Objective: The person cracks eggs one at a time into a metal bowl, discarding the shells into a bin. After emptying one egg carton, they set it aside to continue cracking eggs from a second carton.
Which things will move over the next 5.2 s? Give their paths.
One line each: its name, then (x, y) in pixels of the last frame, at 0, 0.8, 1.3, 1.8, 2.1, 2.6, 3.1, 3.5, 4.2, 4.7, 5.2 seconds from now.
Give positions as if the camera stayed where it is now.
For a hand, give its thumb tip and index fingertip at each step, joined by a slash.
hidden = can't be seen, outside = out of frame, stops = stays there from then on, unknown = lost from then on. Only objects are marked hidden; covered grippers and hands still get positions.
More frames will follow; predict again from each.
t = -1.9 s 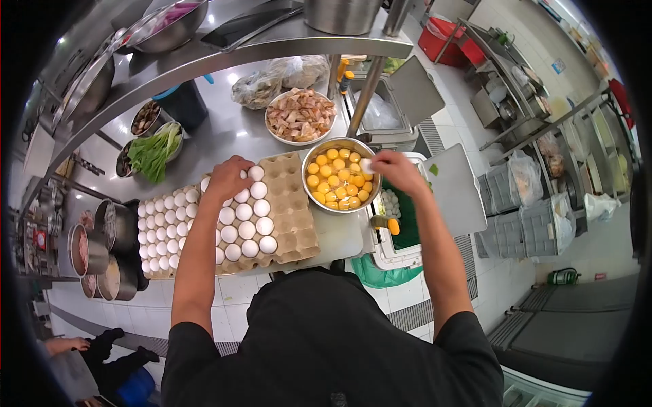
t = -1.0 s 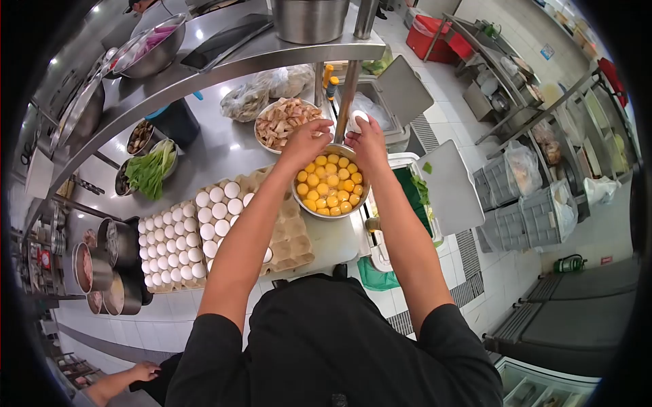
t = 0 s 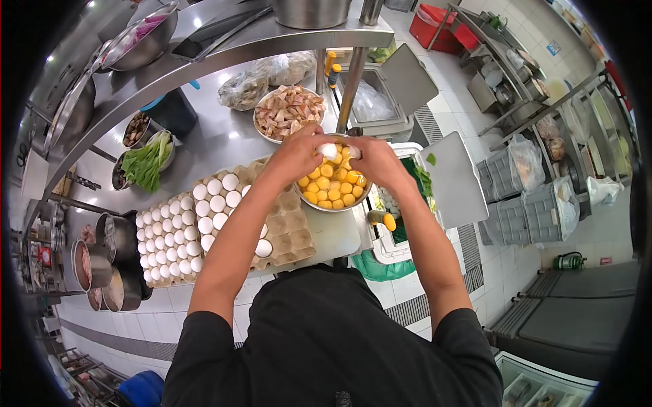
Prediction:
white egg: (263, 247) (260, 249) (276, 224) (360, 112) (343, 145) (367, 145) hidden hidden hidden hidden hidden
white egg: (248, 191) (245, 195) (231, 165) (310, 130) (323, 141) (345, 149) (389, 124) (358, 117) (339, 148) hidden hidden
white egg: (263, 231) (263, 231) (263, 231) (263, 231) (263, 231) (263, 231) (263, 231) (263, 231) (263, 231) (263, 231) (265, 215)
white egg: (253, 211) (253, 211) (253, 211) (253, 211) (253, 211) (253, 211) (253, 211) (253, 211) (253, 211) (253, 211) (198, 177)
left hand: (317, 156)/(330, 139) (247, 201)/(247, 184) (232, 154)/(238, 153) (329, 132)/(330, 122) (339, 151)/(343, 136) (357, 158)/(365, 134) (347, 123)/(350, 123) (334, 130)/(333, 115) (323, 157)/(335, 139) (247, 204)/(251, 189) (195, 171)/(200, 163)
right hand: (350, 160)/(347, 140) (268, 257)/(260, 243) (279, 236)/(271, 213) (362, 106)/(360, 102) (349, 137)/(338, 135) (358, 144)/(357, 132) (384, 122)/(389, 112) (362, 109)/(359, 105) (338, 152)/(338, 140) (299, 209)/(297, 195) (265, 225)/(258, 209)

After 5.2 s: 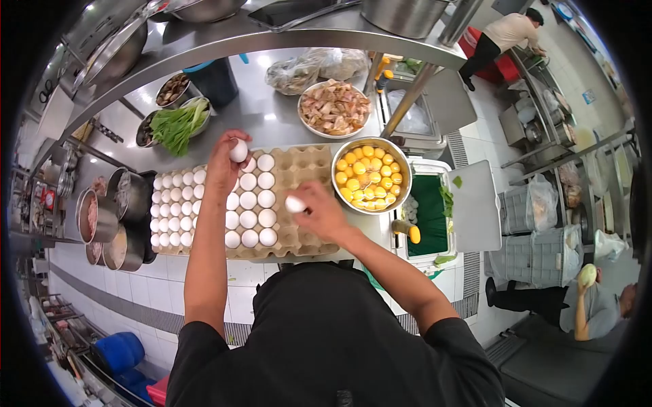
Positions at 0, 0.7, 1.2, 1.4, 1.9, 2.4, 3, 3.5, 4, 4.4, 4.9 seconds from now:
white egg: (295, 203) (395, 142) (387, 156) (438, 162) hidden hidden hidden hidden hidden hidden hidden
white egg: (238, 151) (380, 136) (369, 156) (414, 153) (439, 129) (389, 148) (412, 154) hidden hidden hidden hidden
white egg: (266, 163) (266, 163) (266, 163) (266, 163) (266, 163) (266, 163) (266, 163) (272, 150) (429, 124) (391, 139) (377, 151)
left hand: (237, 143)/(244, 137) (392, 150)/(399, 130) (373, 162)/(387, 145) (425, 163)/(437, 139) (388, 125)/(388, 120) (376, 152)/(387, 138) (361, 159)/(377, 138) (272, 153)/(271, 136) (378, 128)/(376, 119) (387, 148)/(400, 131) (372, 160)/(383, 142)
right hand: (299, 214)/(295, 196) (402, 135)/(394, 133) (383, 158)/(385, 140) (434, 158)/(437, 149) (439, 125)/(439, 121) (392, 140)/(379, 138) (407, 150)/(403, 142) (394, 167)/(399, 153) (427, 116)/(429, 116) (398, 133)/(388, 129) (378, 147)/(371, 145)

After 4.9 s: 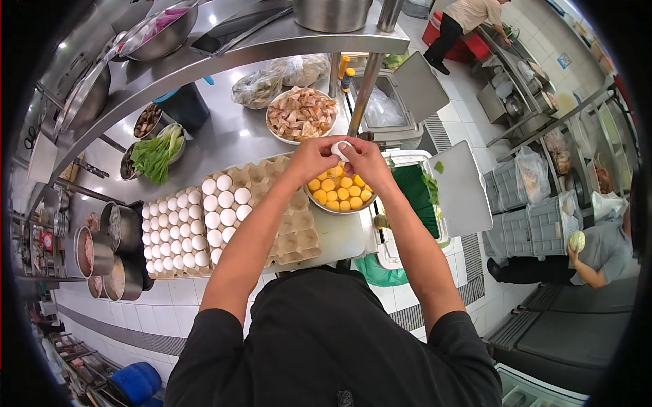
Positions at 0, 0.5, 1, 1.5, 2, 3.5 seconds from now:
white egg: (341, 151) (347, 147) (423, 173) hidden hidden hidden
white egg: (242, 195) (242, 195) (242, 195) (285, 165) (371, 113) hidden
left hand: (337, 159)/(346, 140) (328, 151)/(342, 134) (243, 188)/(245, 173) (280, 165)/(283, 150) (338, 128)/(339, 117) (304, 176)/(308, 163)
right hand: (340, 146)/(335, 145) (351, 151)/(354, 137) (438, 158)/(447, 149) (326, 165)/(332, 143) (374, 104)/(371, 103) (383, 167)/(383, 165)

